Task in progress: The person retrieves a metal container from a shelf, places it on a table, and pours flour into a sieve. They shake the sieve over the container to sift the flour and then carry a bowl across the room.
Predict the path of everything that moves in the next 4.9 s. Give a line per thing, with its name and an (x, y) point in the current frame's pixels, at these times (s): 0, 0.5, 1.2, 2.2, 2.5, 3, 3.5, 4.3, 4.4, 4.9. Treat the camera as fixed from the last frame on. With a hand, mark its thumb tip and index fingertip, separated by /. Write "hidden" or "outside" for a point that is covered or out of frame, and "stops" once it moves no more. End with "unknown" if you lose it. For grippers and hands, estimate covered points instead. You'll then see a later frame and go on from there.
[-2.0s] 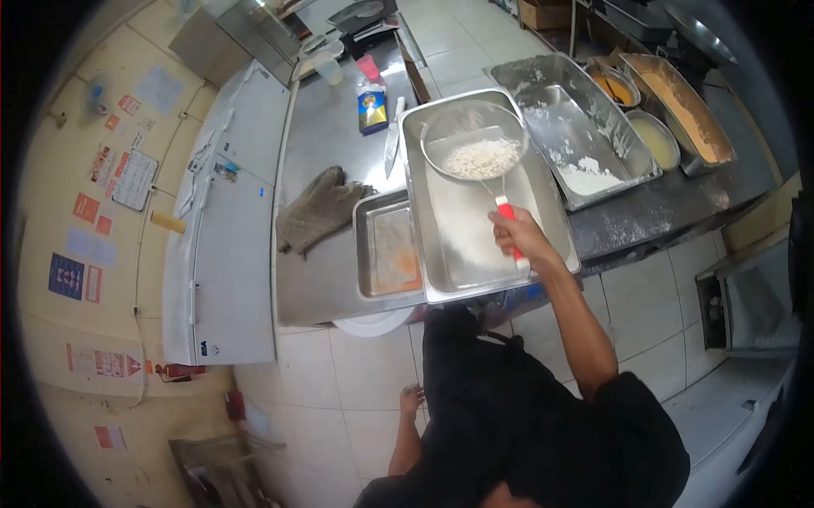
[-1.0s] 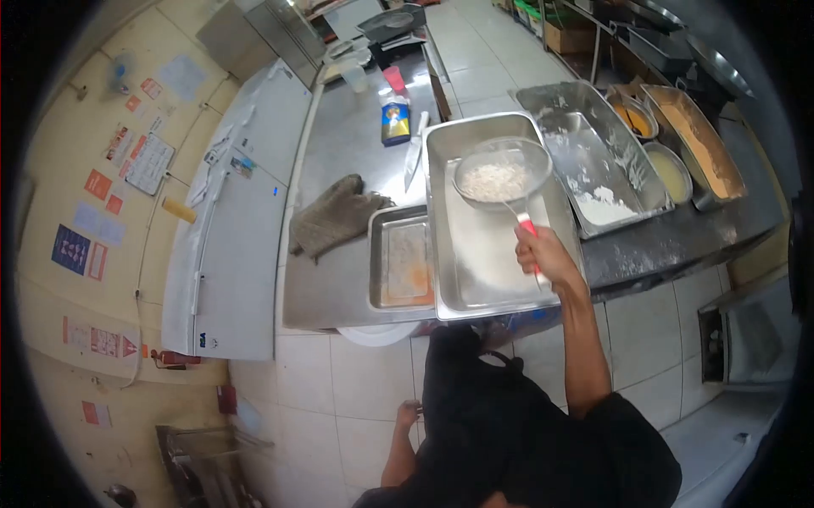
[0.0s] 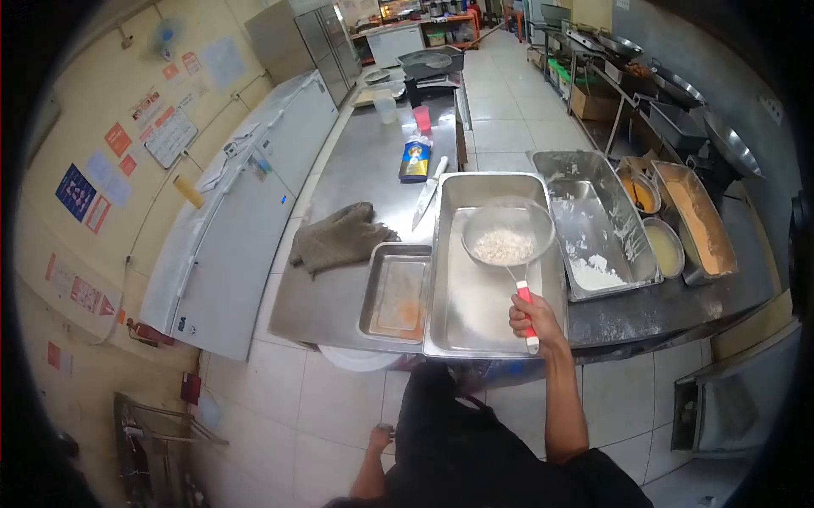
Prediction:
mesh sieve with red handle: (507, 235) (499, 231) (500, 229) (500, 224) (456, 208) (388, 266) (386, 263) (502, 212) (491, 219) (493, 240)
left hand: (391, 426)/(394, 427) (390, 430)/(394, 429) (395, 429)/(396, 429) (398, 427)/(399, 426) (396, 431)/(399, 431) (401, 442)/(404, 441) (398, 438)/(401, 437) (376, 399)/(378, 399) (377, 393)/(378, 393) (374, 381)/(376, 379)
right hand: (516, 291)/(521, 300) (512, 297)/(518, 308) (511, 295)/(518, 305) (502, 293)/(507, 302) (475, 297)/(482, 297) (447, 310)/(447, 302) (452, 311)/(451, 306) (521, 263)/(512, 277) (516, 268)/(508, 281) (516, 280)/(512, 297)

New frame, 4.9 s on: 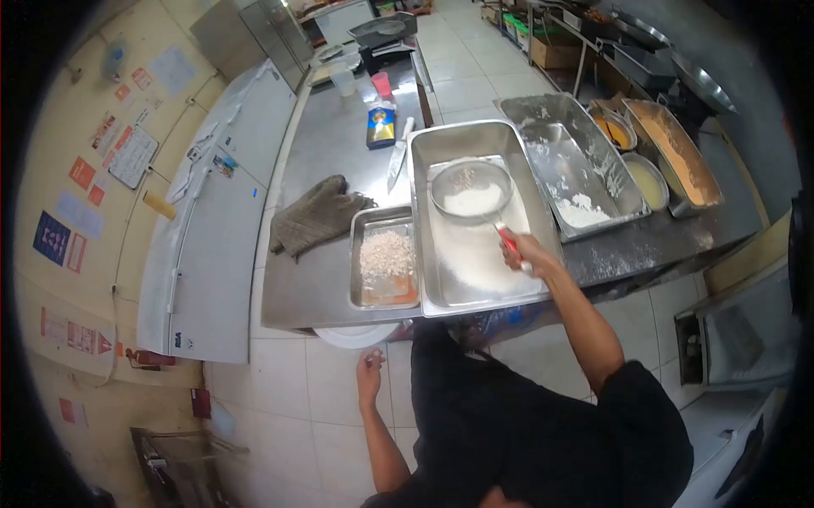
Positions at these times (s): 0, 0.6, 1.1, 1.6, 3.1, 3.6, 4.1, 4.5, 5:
mesh sieve with red handle: (472, 190) (473, 186) (495, 182) (486, 178) (469, 201) stops
deep flour-crusted steel pan: (570, 164) (570, 164) (570, 164) (570, 164) (569, 163) (582, 148) (557, 78) (478, 85) (455, 93)
left hand: (376, 353)/(378, 351) (368, 327)/(370, 323) (370, 293)/(373, 291) (367, 275)/(370, 273) (585, 235)/(588, 244) (589, 216)/(586, 217) (568, 167)/(557, 171) (533, 176)/(524, 174) (523, 184)/(522, 176)
right hand: (504, 225)/(502, 243) (511, 237)/(512, 257) (519, 240)/(522, 264) (513, 236)/(517, 258) (614, 156)/(622, 146) (622, 126)/(614, 119) (609, 49)/(603, 38) (519, 58)/(516, 50) (481, 96)/(485, 94)

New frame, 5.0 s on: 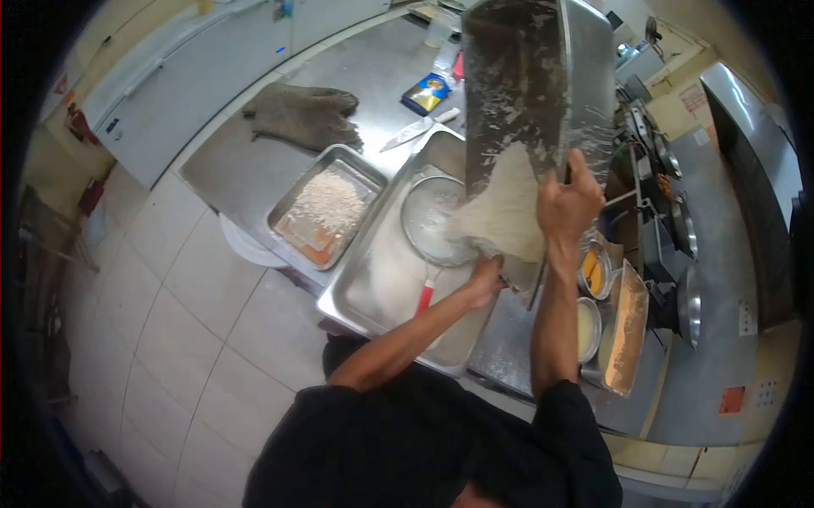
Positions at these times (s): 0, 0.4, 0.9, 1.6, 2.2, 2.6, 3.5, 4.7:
deep flour-crusted steel pan: (534, 137) (522, 143) (499, 123) (499, 113) (487, 110) (487, 100) (613, 211) (561, 280)
left hand: (505, 257)/(509, 249) (501, 260)/(504, 256) (499, 255)/(503, 253) (507, 251)/(499, 238) (515, 242)/(508, 229) (517, 241)/(508, 229) (552, 300)/(533, 275) (517, 366)/(514, 363)
right hand: (562, 169)/(568, 172) (549, 178)/(558, 184) (525, 189)/(534, 199) (516, 212)/(522, 223) (514, 216)/(515, 221) (519, 231)/(517, 236) (656, 257)/(662, 247) (590, 279)/(598, 277)

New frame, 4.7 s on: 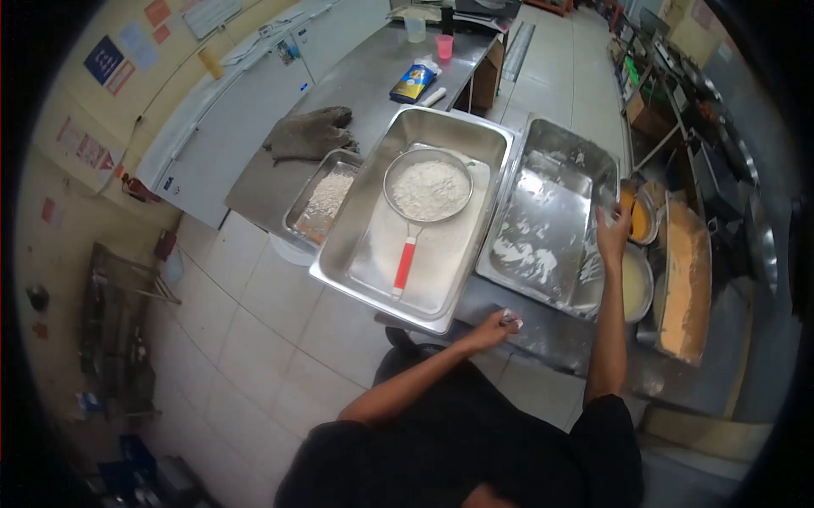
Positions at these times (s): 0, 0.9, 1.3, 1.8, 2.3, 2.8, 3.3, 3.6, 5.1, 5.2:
mesh sieve with red handle: (427, 187) (422, 187) (422, 175) (425, 169) (415, 160) (419, 164) (420, 181) (428, 165) (420, 181) (418, 182)
left hand: (519, 324)/(520, 322) (276, 384)/(283, 385) (298, 353)/(298, 352) (295, 372)/(294, 367) (288, 362)/(291, 360) (288, 361)/(291, 359) (287, 364)/(293, 367) (291, 365)/(294, 363) (301, 372)/(306, 373) (303, 371)/(306, 371)
right hand: (597, 210)/(609, 208) (378, 250)/(381, 263) (371, 237)/(379, 244) (374, 216)/(382, 224) (360, 223)/(369, 233) (370, 212)/(377, 221) (372, 221)/(376, 231) (380, 215)/(385, 223) (367, 236)/(373, 243) (375, 236)/(379, 242)

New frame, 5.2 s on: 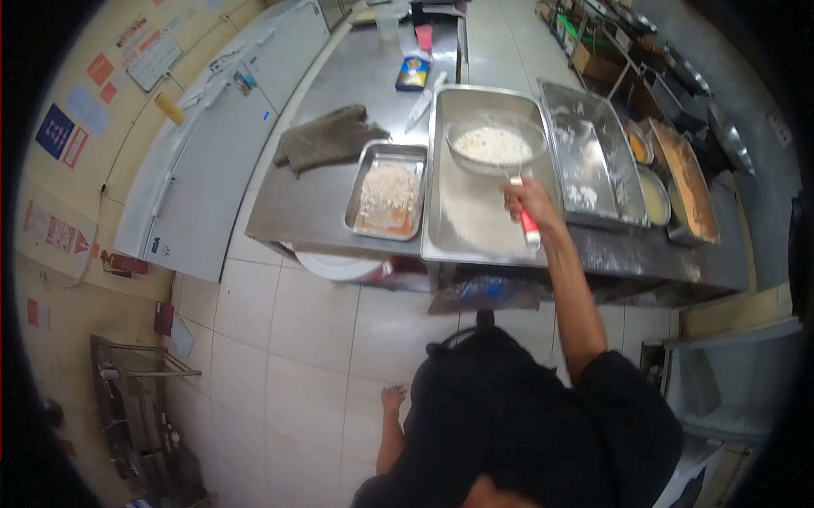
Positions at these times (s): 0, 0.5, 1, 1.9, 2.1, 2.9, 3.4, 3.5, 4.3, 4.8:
mesh sieve with red handle: (495, 145) (494, 147) (494, 144) (518, 146) (521, 146) (505, 135) (509, 137) (510, 144) (506, 149) (513, 152)
left hand: (399, 384)/(400, 383) (394, 383)/(395, 380) (393, 385)/(395, 383) (385, 391)/(385, 392) (386, 383)/(385, 387) (390, 391)/(390, 396) (397, 384)/(394, 383) (401, 389)/(397, 391) (389, 377)/(390, 378) (399, 388)/(395, 386)
right hand: (505, 188)/(511, 193) (503, 192)/(510, 194) (502, 203)/(509, 208) (507, 189)/(515, 198) (508, 178)/(516, 190) (502, 182)/(515, 189) (508, 180)/(516, 188) (510, 172)/(518, 180) (500, 187)/(509, 195) (505, 179)/(511, 189)

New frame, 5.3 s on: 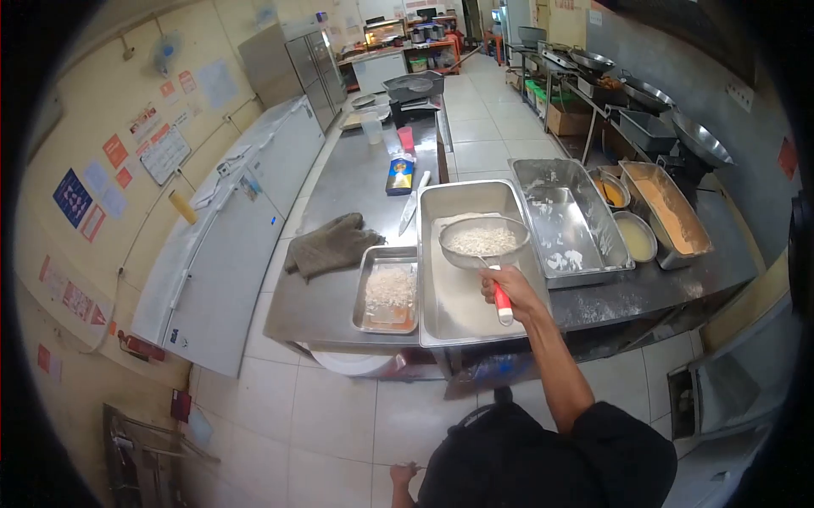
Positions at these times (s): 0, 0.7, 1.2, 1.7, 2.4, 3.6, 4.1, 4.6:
mesh sieve with red handle: (485, 240) (477, 241) (478, 244) (465, 245) (450, 239) (446, 235) (441, 261) (457, 233)
left hand: (415, 457)/(417, 460) (414, 464)/(413, 465) (415, 465)/(415, 469) (409, 463)/(409, 467) (404, 467)/(406, 471) (308, 425)/(308, 430) (299, 445)/(298, 447) (305, 417)/(304, 421)
right hand: (483, 270)/(489, 276) (480, 265)/(487, 271) (482, 269)/(488, 273) (469, 264)/(478, 269) (452, 243)/(455, 250) (456, 252)/(455, 258) (449, 279)/(450, 290) (459, 267)/(462, 276)

